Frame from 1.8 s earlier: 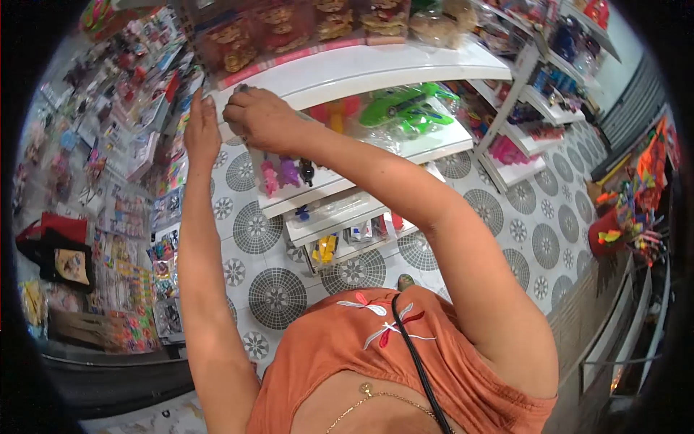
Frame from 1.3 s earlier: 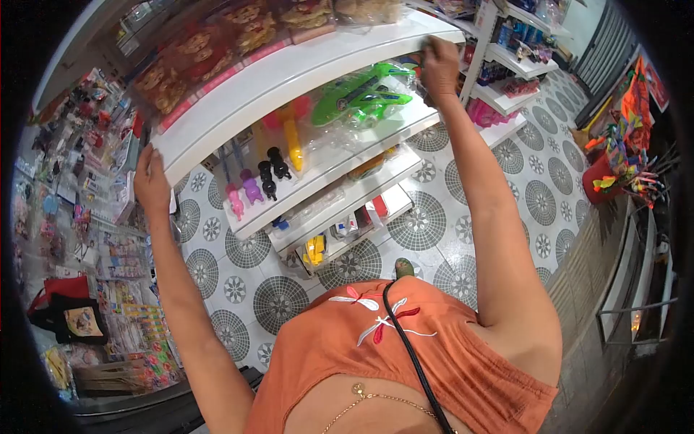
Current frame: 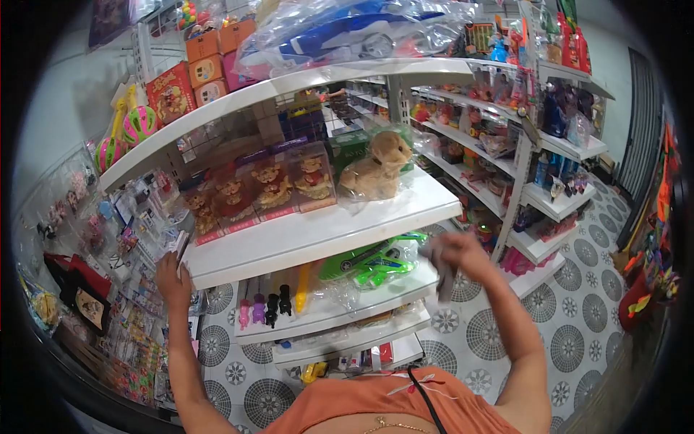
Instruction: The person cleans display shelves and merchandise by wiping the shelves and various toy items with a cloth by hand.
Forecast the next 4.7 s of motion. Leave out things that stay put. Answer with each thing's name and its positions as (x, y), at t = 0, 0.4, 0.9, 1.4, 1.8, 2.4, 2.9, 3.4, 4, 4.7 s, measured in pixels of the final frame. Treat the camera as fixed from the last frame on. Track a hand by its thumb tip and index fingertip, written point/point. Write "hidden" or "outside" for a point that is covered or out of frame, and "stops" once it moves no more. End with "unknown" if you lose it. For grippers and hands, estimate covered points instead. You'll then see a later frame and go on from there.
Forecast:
gray cleaning cloth: (441, 268) (431, 90) (263, 84) (412, 78) (224, 132) (154, 145) (250, 96) (223, 94) (222, 151) (449, 90)
left hand: (179, 265)/(174, 254) (199, 112)/(185, 78) (228, 110)/(208, 99) (229, 110)/(204, 109) (150, 138)/(133, 116) (131, 203)/(107, 171) (134, 203)/(107, 170) (135, 207)/(106, 171) (143, 136)/(131, 142) (309, 41)/(289, 27)
right hand: (442, 254)/(437, 248) (425, 56)/(417, 36) (266, 104)/(252, 87) (405, 58)/(402, 47) (211, 103)/(200, 94) (129, 147)/(131, 142) (203, 99)/(216, 96) (201, 100)/(211, 98) (183, 119)/(174, 110) (441, 45)/(442, 40)

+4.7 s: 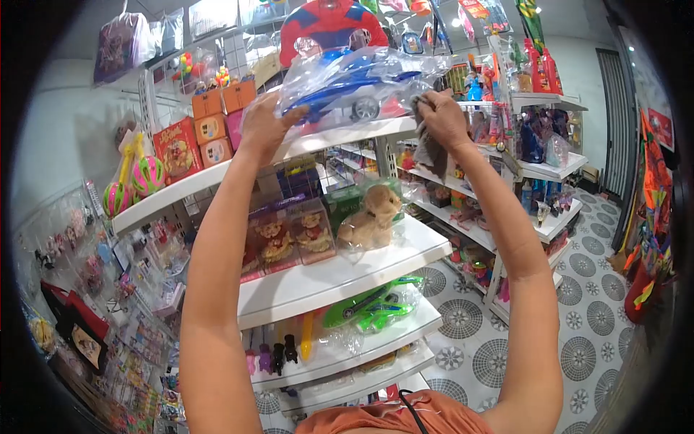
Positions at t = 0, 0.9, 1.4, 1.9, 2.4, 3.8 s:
gray cleaning cloth: (429, 143) (399, 114) (375, 117) (402, 122) (401, 126) (450, 237)
blue toy airplane in clear plastic bag: (347, 89) (309, 92) (304, 94) (310, 91) (310, 91) (284, 145)
left hand: (310, 111)/(291, 95) (234, 105)/(242, 103) (236, 108)/(237, 108) (244, 86)/(247, 94) (228, 89)/(243, 87) (164, 182)/(177, 162)
right hand: (420, 103)/(420, 99) (384, 71)/(379, 73) (385, 52)/(371, 65) (379, 53)/(382, 57) (372, 82)/(373, 80) (465, 176)/(444, 146)

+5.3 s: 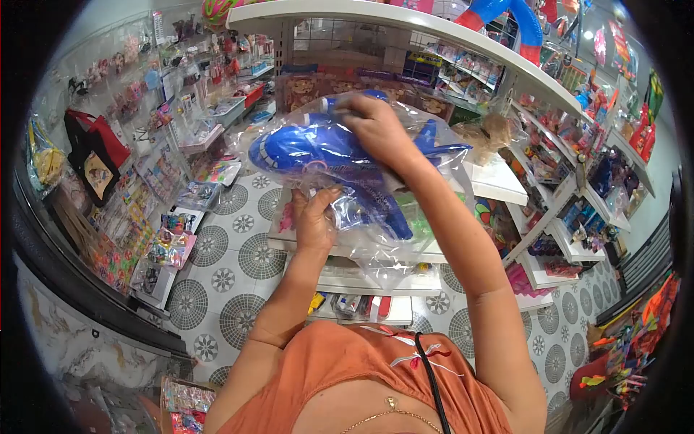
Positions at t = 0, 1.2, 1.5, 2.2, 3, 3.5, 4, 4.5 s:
gray cleaning cloth: (345, 111) (363, 85) (331, 117) (417, 109) (428, 153) (470, 153) (489, 233) (385, 189)
left hand: (333, 193)/(312, 168) (324, 205)/(311, 178) (320, 203)/(305, 178) (306, 202)/(302, 185) (304, 202)/(307, 191) (305, 188)/(308, 180) (308, 176)/(316, 171) (320, 175)/(334, 167)
right hand: (346, 116)/(342, 108) (366, 101)/(354, 89) (349, 126)/(331, 116) (416, 118)/(410, 109) (408, 146)/(389, 137) (467, 141)/(457, 124) (505, 223)/(498, 197) (397, 190)/(392, 171)

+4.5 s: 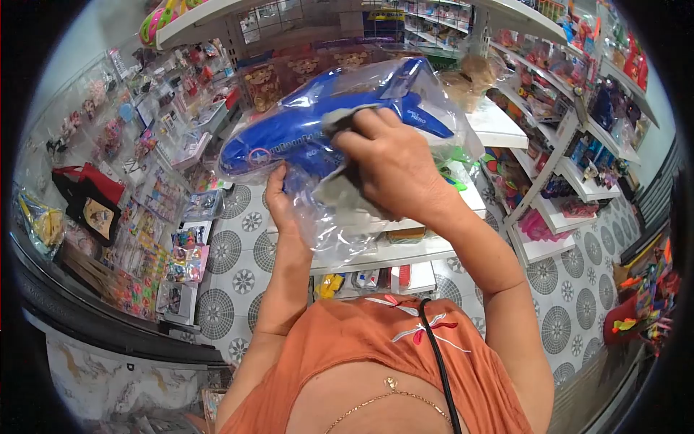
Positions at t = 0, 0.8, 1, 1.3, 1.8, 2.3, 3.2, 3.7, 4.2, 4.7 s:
gray cleaning cloth: (345, 163) (436, 173) (306, 78) (395, 141) (460, 159) (411, 201) (372, 255) (378, 255) (450, 177) (394, 232)
blue toy airplane in clear plastic bag: (320, 128) (327, 134) (333, 137) (321, 134) (330, 138) (358, 145) (363, 148) (346, 147) (311, 155) (331, 172)
left hand: (283, 163)/(297, 150) (291, 161)/(298, 152) (292, 163)/(300, 153) (279, 169)/(286, 159) (279, 179)/(288, 166) (284, 187)/(296, 174) (302, 193)/(311, 179) (286, 193)/(300, 179) (261, 205)/(279, 187) (264, 222)/(278, 205)
right hand: (360, 160)/(348, 140) (433, 153)/(414, 141) (354, 132)/(333, 115) (422, 135)/(414, 124) (447, 126)/(435, 115) (418, 165)/(409, 147) (354, 189)/(334, 178) (346, 217)/(334, 190) (410, 156)/(408, 137) (388, 180)/(376, 165)

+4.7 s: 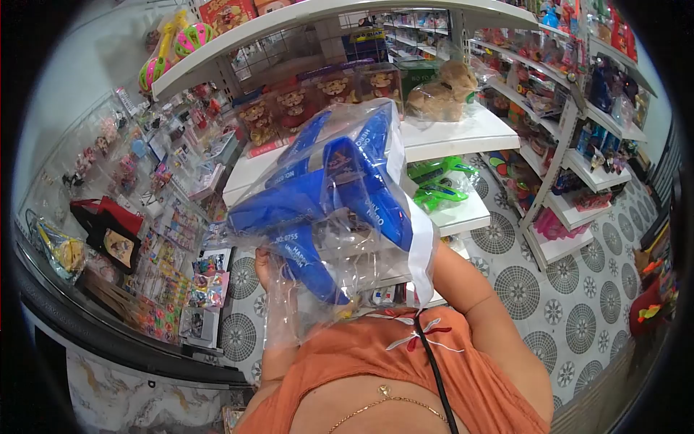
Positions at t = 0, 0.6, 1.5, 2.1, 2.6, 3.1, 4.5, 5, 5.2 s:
gray cleaning cloth: (374, 250) (413, 206) outside outside outside (286, 5) (281, 5) outside outside
blue toy airplane in clear plastic bag: (320, 197) (311, 194) (208, 232) (194, 288) (172, 287) (174, 273) (177, 304) (168, 300) (139, 295)
left hand: (263, 248)/(274, 231) (255, 245)/(265, 231) (188, 295)/(191, 278) (198, 354)/(197, 344) (180, 340)/(179, 335) (175, 328)/(175, 323) (187, 352)/(183, 340) (185, 359)/(181, 354) (158, 343)/(153, 340)
right hand: (363, 202)/(353, 188) (382, 196)/(371, 182) outside outside/(460, 1) outside (270, 12)/(271, 14) (255, 3)/outside outside outside

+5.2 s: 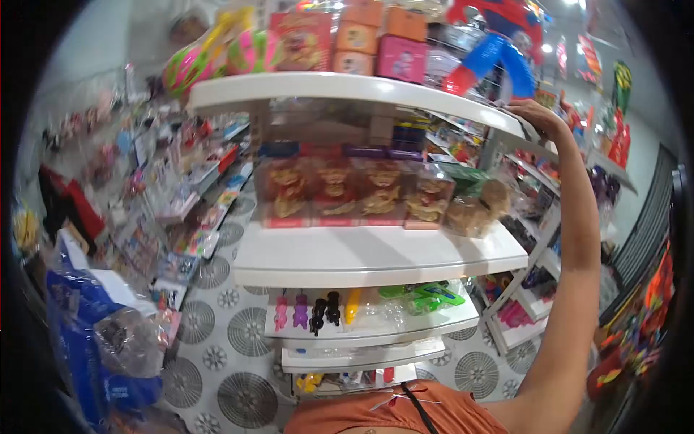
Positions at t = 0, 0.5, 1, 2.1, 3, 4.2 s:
gray cleaning cloth: (525, 124) (540, 133) (554, 129) (562, 144) (554, 147) (555, 150)
blue toy airplane in clear plastic bag: (98, 342) hidden (508, 37) (511, 79) (496, 73) (505, 96)
right hand: (514, 122)/(502, 110) (547, 121)/(548, 123) (569, 121)/(568, 118) (579, 124)/(571, 114) (567, 130)/(567, 126) (567, 129)/(568, 126)

